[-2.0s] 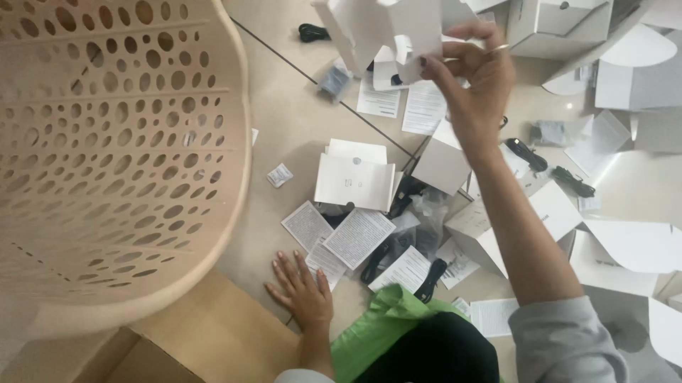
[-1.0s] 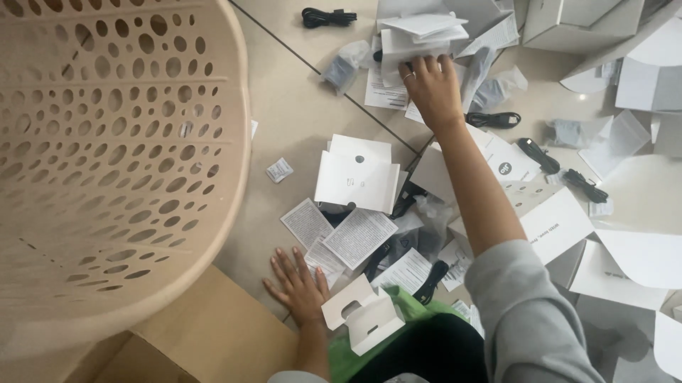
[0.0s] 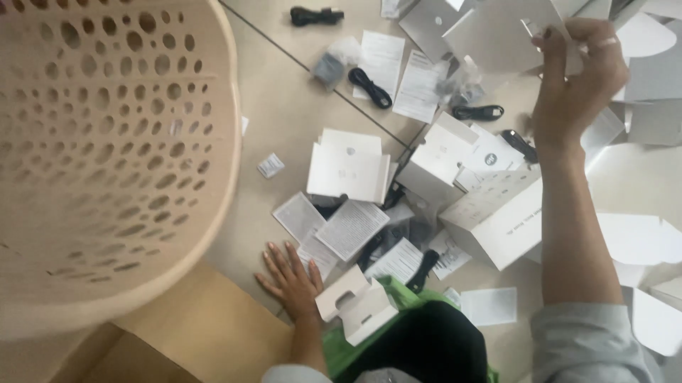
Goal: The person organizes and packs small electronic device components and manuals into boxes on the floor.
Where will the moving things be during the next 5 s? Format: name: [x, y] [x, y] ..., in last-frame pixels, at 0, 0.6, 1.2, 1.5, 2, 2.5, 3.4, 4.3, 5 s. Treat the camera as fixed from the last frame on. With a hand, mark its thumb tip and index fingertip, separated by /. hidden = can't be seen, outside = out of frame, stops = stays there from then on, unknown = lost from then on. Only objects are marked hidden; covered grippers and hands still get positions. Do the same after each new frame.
folded white cardboard insert: [506, 34] [387, 200] [437, 287] stops
white cardboard tray with printed icons: hidden [447, 4] outside outside [390, 299] stops
empty white product box: [556, 3] [556, 3] [556, 3] [556, 3] [556, 3] [556, 3] outside [648, 13] outside
right hand: [556, 35]/[549, 40] [436, 236]/[415, 228] [474, 26]/[495, 4] outside [501, 135]/[495, 121] [492, 87]/[508, 54] [513, 42]/[538, 12] [617, 102]/[620, 97] [428, 80]/[438, 58]

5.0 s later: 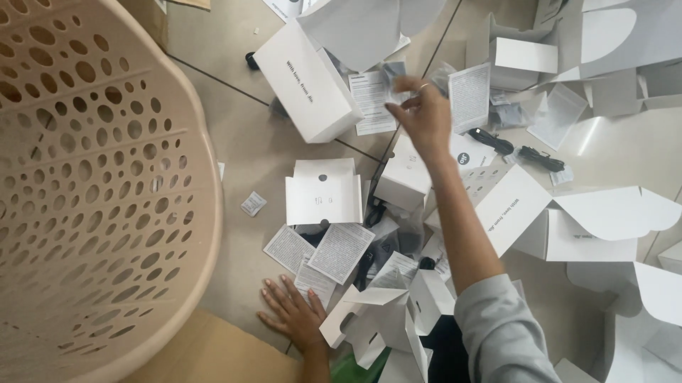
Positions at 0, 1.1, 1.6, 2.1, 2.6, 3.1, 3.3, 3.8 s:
folded white cardboard insert with slot: [352, 328] [352, 328] [352, 328] [352, 328] [352, 328] [352, 328] [352, 328] [214, 353]
white cardboard tray with round hole: [524, 62] [524, 62] [516, 83] [541, 97] [475, 74] [494, 202] [433, 266] [440, 255]
left hand: [308, 291]/[280, 277] [313, 290]/[286, 274] [309, 292]/[282, 278] [309, 292]/[282, 277] [313, 292]/[286, 278] [310, 279]/[284, 267] [307, 276]/[280, 266] [254, 298]/[257, 289]
right hand: [391, 107]/[396, 86] [336, 100]/[336, 91] [499, 104]/[519, 59] [592, 64]/[580, 67] [470, 42]/[490, 65] [522, 214]/[529, 207] [450, 342]/[472, 307] outside

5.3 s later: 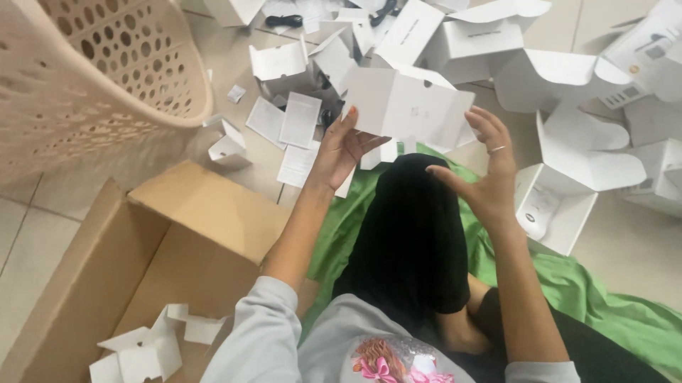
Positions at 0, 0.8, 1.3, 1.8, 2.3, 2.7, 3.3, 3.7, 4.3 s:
white cardboard tray with printed icons: [405, 106] [307, 104] stops
small slotted white cardboard insert: hidden [335, 174] [351, 124] [544, 189] [578, 203] [566, 199] [556, 183] [552, 183] [580, 191]
white product box with device inside: [552, 210] [552, 210] [545, 203] [568, 198] [577, 204] stops
left hand: [354, 111]/[375, 109] [317, 178]/[313, 170] [331, 122]/[324, 119] [557, 166]/[564, 162] [589, 210]/[595, 198] [549, 202]/[562, 202] [551, 195]/[553, 195] [538, 207]/[533, 202] [548, 172]/[554, 153]
right hand: [438, 160]/[468, 116] [364, 174]/[361, 156] [519, 221]/[555, 209] [581, 237]/[620, 221] [609, 214]/[621, 214] [605, 213]/[629, 206] [587, 218]/[589, 210] [580, 215]/[578, 212] [570, 159]/[575, 150]

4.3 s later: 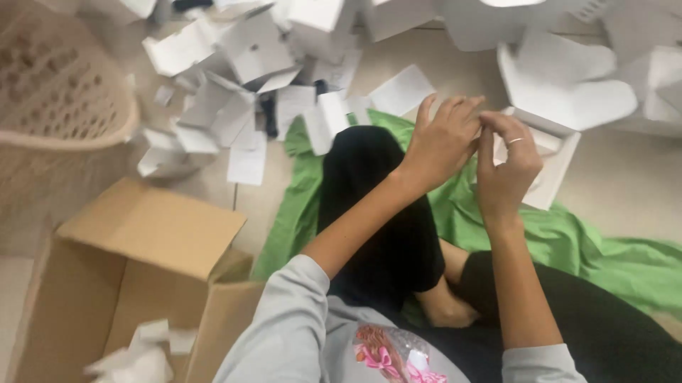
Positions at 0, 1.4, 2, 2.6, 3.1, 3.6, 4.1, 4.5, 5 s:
white cardboard tray with printed icons: [218, 110] [285, 121] [547, 164] [538, 167] [568, 166] [548, 170] [573, 159] [576, 156] [549, 166]
white product box with device inside: [536, 162] [536, 162] [536, 162] [536, 162] [569, 159] [552, 161] [576, 163] [574, 157] [556, 160]
left hand: [473, 142]/[475, 120] [268, 126]/[267, 115] [508, 143]/[502, 92] [526, 141]/[517, 114] [547, 137]/[557, 117] [534, 150]/[525, 125] [566, 168]/[562, 106] [560, 174]/[558, 115] [540, 171]/[536, 124]
right hand: [480, 128]/[480, 118] [280, 154]/[303, 96] [600, 182]/[575, 161] [582, 167]/[582, 174] [650, 160]/[627, 145] [615, 158]/[599, 152] [650, 139]/[625, 137] [654, 146]/[630, 140] [598, 162]/[613, 141]

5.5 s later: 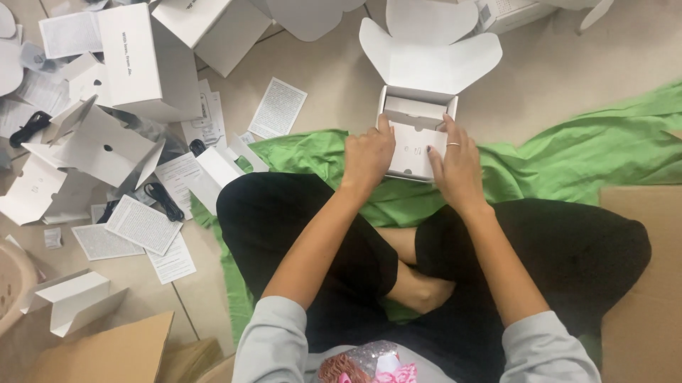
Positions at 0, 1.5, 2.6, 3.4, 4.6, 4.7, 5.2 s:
white cardboard tray with printed icons: [416, 149] [403, 146] [396, 145] [399, 139] [413, 118] [415, 119] [421, 139]
left hand: [392, 131]/[380, 121] [376, 140]/[378, 115] [380, 166]/[385, 112] [381, 167]/[380, 107] [386, 151]/[384, 117] [384, 149]/[387, 113] [367, 159]/[383, 120]
right hand: [434, 149]/[448, 118] [385, 171]/[394, 118] [395, 168]/[396, 112] [399, 163]/[398, 109] [437, 119]/[448, 95] [439, 114]/[461, 90] [462, 68]/[475, 48]

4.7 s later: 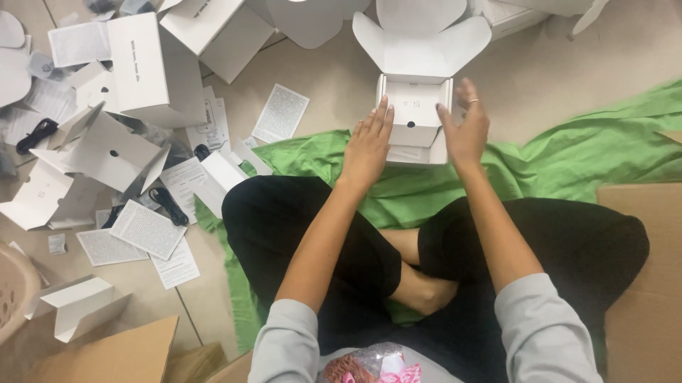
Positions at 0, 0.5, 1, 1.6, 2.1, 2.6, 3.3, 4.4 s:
white cardboard tray with printed icons: [413, 111] [419, 130] [419, 130] [419, 130] [419, 130] [419, 130] hidden hidden
white product box with device inside: [415, 119] [413, 127] [417, 110] [423, 105] [426, 104] [427, 106] [419, 96] [410, 113]
left hand: [387, 145]/[389, 109] [370, 155]/[385, 115] [377, 98]/[345, 73] [380, 110]/[381, 98] [384, 111]/[387, 90] [375, 114]/[380, 110] [405, 120]/[403, 76] [382, 114]/[372, 119]
right hand: [441, 108]/[464, 83] [464, 61]/[477, 40] [471, 90]/[470, 97] [455, 114]/[450, 104] [458, 113]/[457, 104] [450, 123]/[452, 115] [443, 116]/[454, 79] [440, 98]/[422, 107]

